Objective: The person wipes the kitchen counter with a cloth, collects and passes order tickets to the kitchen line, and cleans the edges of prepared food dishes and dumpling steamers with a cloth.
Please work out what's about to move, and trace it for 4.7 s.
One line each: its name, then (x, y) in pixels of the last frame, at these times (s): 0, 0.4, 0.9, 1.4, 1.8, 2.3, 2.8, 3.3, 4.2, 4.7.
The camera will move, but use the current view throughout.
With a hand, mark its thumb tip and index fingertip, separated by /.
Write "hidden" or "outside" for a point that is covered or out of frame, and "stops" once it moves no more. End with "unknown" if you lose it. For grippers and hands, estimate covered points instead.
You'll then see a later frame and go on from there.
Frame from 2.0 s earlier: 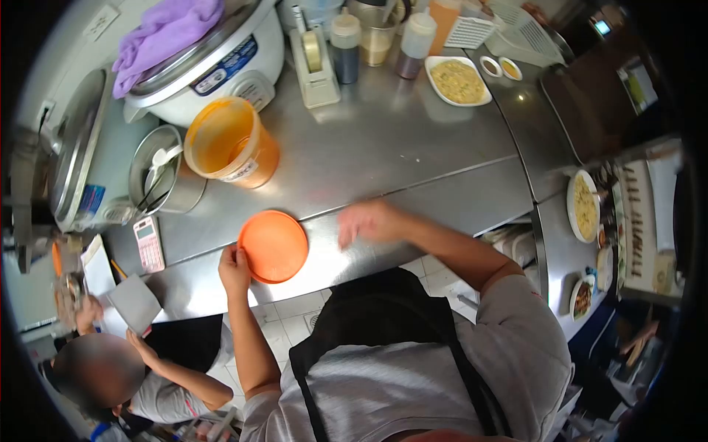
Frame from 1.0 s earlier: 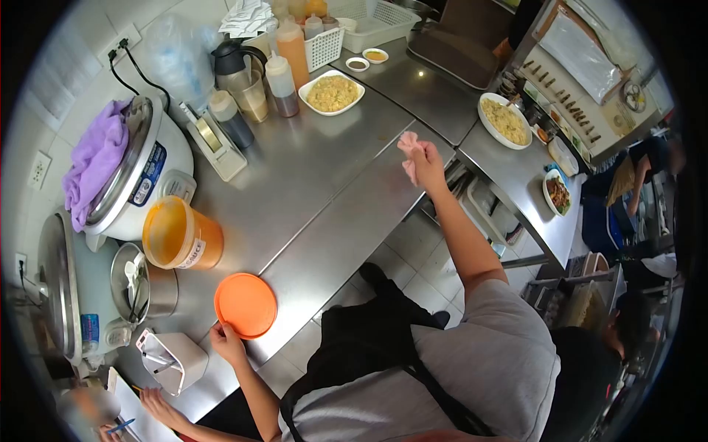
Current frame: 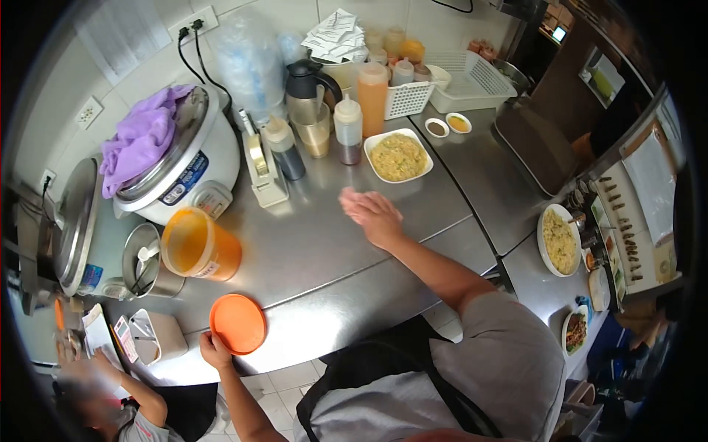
orange plastic lid: (238, 324) (237, 323) (238, 322) (241, 326) (215, 317) (218, 352) (210, 383) (225, 351) (249, 336) (249, 336)
pink cloth: (356, 203) (293, 253) (445, 247) (319, 285) (275, 339) (276, 279) (201, 319) (294, 280) (312, 196) (311, 197)
left hand: (213, 335)/(214, 336) (213, 335)/(214, 337) (214, 334)/(214, 337) (213, 335)/(214, 335) (201, 338)/(196, 331) (208, 372)/(200, 364) (206, 408)/(199, 399) (213, 378)/(205, 366) (231, 353)/(222, 348) (233, 356)/(224, 347)
right hand: (369, 213)/(361, 201) (309, 256)/(295, 248) (451, 247)/(454, 240) (351, 273)/(357, 252) (290, 364)/(278, 350) (261, 288)/(271, 281) (201, 345)/(187, 333) (293, 305)/(282, 297) (278, 216)/(291, 191) (241, 256)/(253, 237)

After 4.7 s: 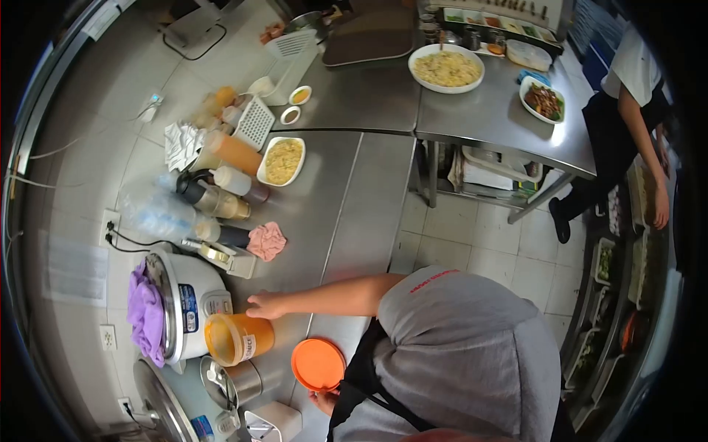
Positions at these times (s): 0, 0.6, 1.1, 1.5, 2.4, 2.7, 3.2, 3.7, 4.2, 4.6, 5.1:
orange plastic lid: (319, 365) (299, 328) (299, 328) (299, 328) (299, 328) (299, 328) (299, 328) (299, 328) hidden hidden hidden
large round bowl of fried rice: (446, 69) (446, 69) (446, 69) (446, 65) (376, 74) stops
square dish of beef and broccoli: (542, 101) (542, 101) (542, 101) (541, 98) (448, 82) (441, 80) (446, 81) (449, 82) (451, 83) (461, 90) (460, 88)
blue cloth: (532, 76) (532, 76) (532, 76) (532, 76) (532, 76) (537, 79) (497, 69) (451, 60) (462, 67) (447, 48) (448, 52)
left hand: (320, 388)/(312, 388) (291, 357)/(281, 357) (430, 108)/(423, 115) (437, 83)/(436, 87) (359, 92)/(361, 97) (401, 89)/(406, 101) (420, 83)/(421, 79) (424, 81)/(427, 76) (424, 81)/(428, 75) (434, 76)/(436, 80) (434, 74)/(438, 77)
right hand: (248, 315)/(250, 299) (501, 119)/(501, 116) (571, 93)/(571, 95) (563, 91)/(556, 95) (473, 71)/(469, 69) (516, 63)/(519, 61) (502, 60)/(503, 58) (444, 52)/(442, 53) (455, 61)/(453, 59) (437, 65)/(433, 66) (448, 70)/(443, 68)

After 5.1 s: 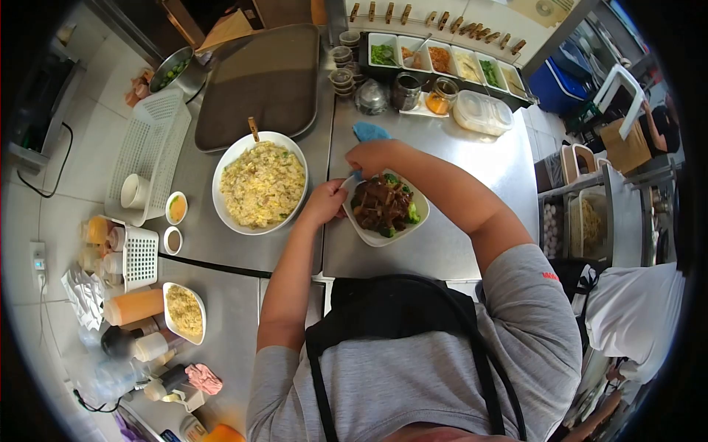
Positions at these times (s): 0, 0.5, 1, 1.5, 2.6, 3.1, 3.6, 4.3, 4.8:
square dish of beef and broccoli: (384, 206) (384, 200) (387, 207) (395, 220) (387, 200) (388, 202) (394, 205) (388, 206) (400, 213)
blue cloth: (371, 135) (398, 149) (405, 156) (413, 156) (425, 179) (418, 177) (433, 178) (436, 198) (438, 197)
left hand: (347, 190)/(352, 186) (345, 193)/(352, 189) (350, 207)/(354, 208) (370, 185)/(365, 188) (352, 212)/(354, 214) (356, 219)/(357, 213) (362, 224)/(363, 210) (368, 240)/(358, 212) (377, 250)/(371, 223)
right hand: (368, 177)/(361, 170) (400, 155)/(396, 149) (415, 167)/(409, 164) (386, 184)/(378, 182) (428, 181)/(423, 178) (424, 178)/(422, 176) (446, 193)/(444, 194) (427, 173)/(426, 170) (448, 193)/(436, 190)

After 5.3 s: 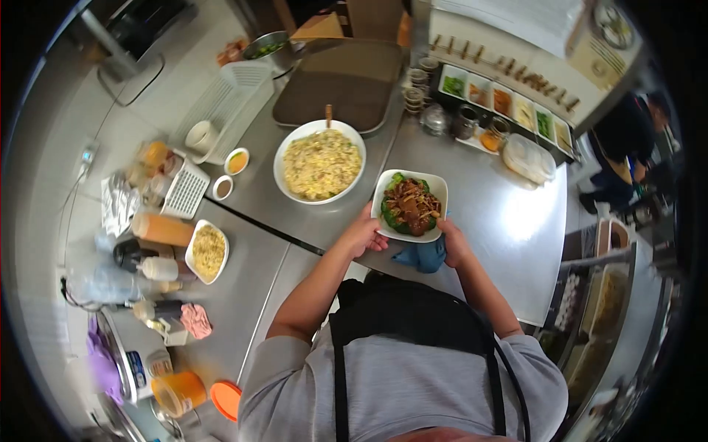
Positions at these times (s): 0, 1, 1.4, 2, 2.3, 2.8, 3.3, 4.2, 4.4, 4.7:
square dish of beef and broccoli: (409, 206) (356, 164) stops
blue cloth: (424, 254) (395, 209) (410, 212) (433, 213) (435, 215) (435, 214) (444, 183) (431, 157) stops
clear squeeze bottle of dark red sauce: (165, 269) (165, 269) (155, 266) (260, 195) (290, 173) (254, 195) (169, 281) stops
left hand: (379, 228)/(380, 203) (184, 224)/(174, 241) (165, 256)/(150, 272) (273, 202)/(271, 171) (303, 173)/(310, 152) (265, 198)/(244, 178) (171, 272)/(156, 284) (132, 1)/(121, 16) (128, 2)/(126, 6) outside/(152, 1)
right hand: (440, 218)/(428, 215) (388, 168)/(383, 176) (417, 176)/(412, 179) (450, 188)/(447, 184) (451, 192)/(448, 187) (449, 189)/(445, 184) (457, 148)/(456, 144) (427, 167)/(434, 153) stops

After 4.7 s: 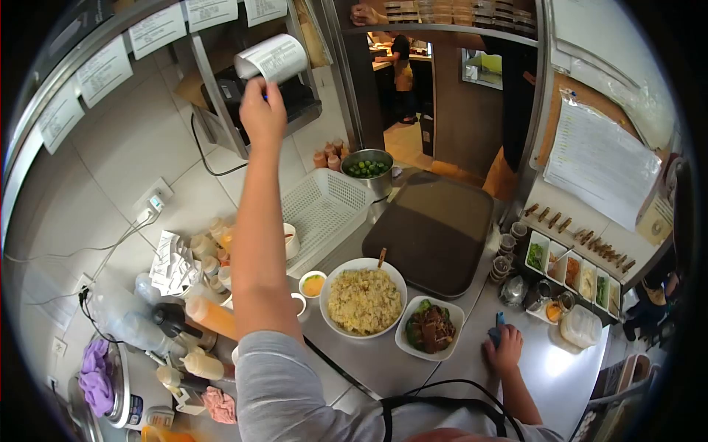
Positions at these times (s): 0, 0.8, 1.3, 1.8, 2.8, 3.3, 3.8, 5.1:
blue cloth: (498, 328) (507, 346) stops
white order ticket: (271, 59) (335, 418) outside (77, 347) hidden hidden hidden hidden
left hand: (272, 83)/(268, 85) (321, 420)/(311, 399) outside outside unknown
right hand: (492, 342)/(503, 328) (356, 403)/(346, 393) outside (95, 335)/(68, 315) unknown

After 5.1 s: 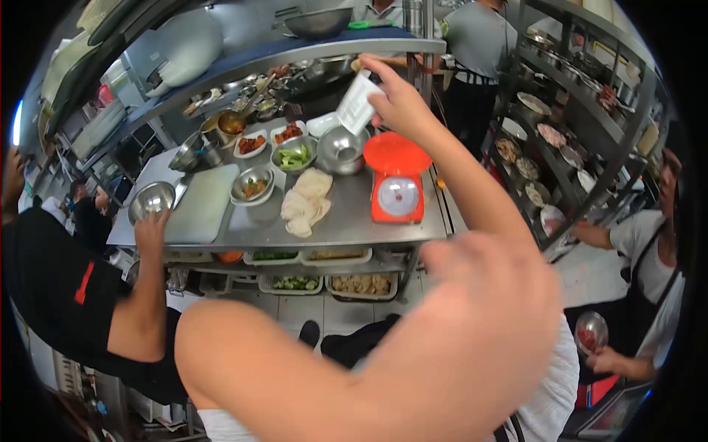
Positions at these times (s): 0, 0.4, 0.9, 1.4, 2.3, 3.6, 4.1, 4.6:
white order ticket: (358, 103) outside outside hidden hidden hidden hidden hidden
left hand: (546, 318)/(557, 278) (367, 154)/(380, 116) (279, 366)/(247, 351) outside outside unknown
right hand: (374, 100)/(362, 66) outside outside (266, 299)/(258, 302) (228, 403)/(229, 403) (110, 431)/(111, 430) stops

